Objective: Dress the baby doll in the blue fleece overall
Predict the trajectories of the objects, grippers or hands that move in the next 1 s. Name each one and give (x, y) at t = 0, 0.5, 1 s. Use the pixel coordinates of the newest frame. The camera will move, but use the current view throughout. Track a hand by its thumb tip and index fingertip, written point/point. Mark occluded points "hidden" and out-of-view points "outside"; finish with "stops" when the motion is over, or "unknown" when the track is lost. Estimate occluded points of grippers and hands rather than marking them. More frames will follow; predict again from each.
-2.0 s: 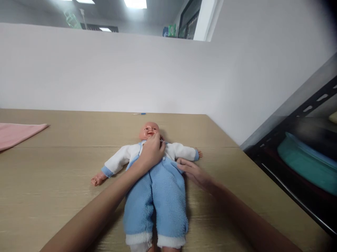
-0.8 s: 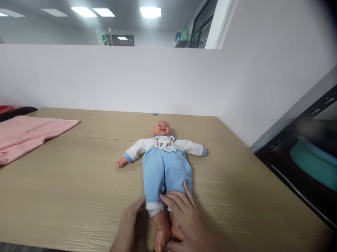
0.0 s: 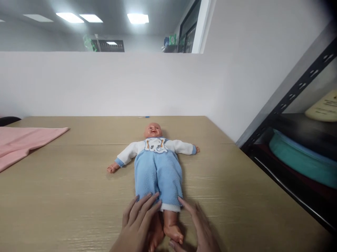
blue fleece overall: (157, 171) (160, 177) (163, 176)
left hand: (157, 234)/(160, 205) (178, 155)/(176, 147) (177, 153)/(180, 144)
right hand: (178, 236)/(181, 201) (194, 159)/(195, 149) (184, 157)/(188, 147)

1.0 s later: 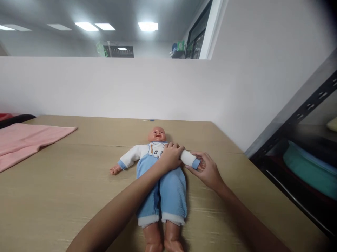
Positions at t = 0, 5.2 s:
baby doll in white outfit: (160, 167) (144, 155)
blue fleece overall: (164, 182) (139, 172)
left hand: (181, 159)/(184, 150) (146, 124)/(148, 126)
right hand: (188, 164)/(192, 154) (179, 169)/(180, 169)

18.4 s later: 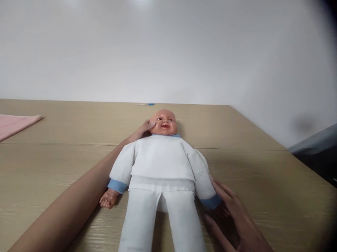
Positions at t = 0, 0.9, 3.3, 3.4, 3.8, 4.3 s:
right hand: (209, 215)/(208, 183) (206, 215)/(205, 182) outside outside unknown

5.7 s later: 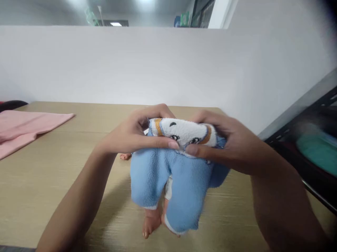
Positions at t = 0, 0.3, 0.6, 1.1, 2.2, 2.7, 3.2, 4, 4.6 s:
blue fleece overall: (176, 167) (177, 166) (181, 155) (175, 168) (175, 156) (177, 156) (173, 155) (174, 187) (169, 213)
left hand: (178, 149)/(170, 132) (172, 154)/(173, 138) (172, 145)/(170, 134) (169, 152)/(176, 138) (163, 149)/(168, 140) (161, 142)/(156, 144) (154, 151)/(148, 150) (156, 172)/(156, 164) (149, 197)/(148, 179)
right hand: (185, 151)/(187, 135) (192, 134)/(203, 122) (198, 122)/(214, 115) unknown

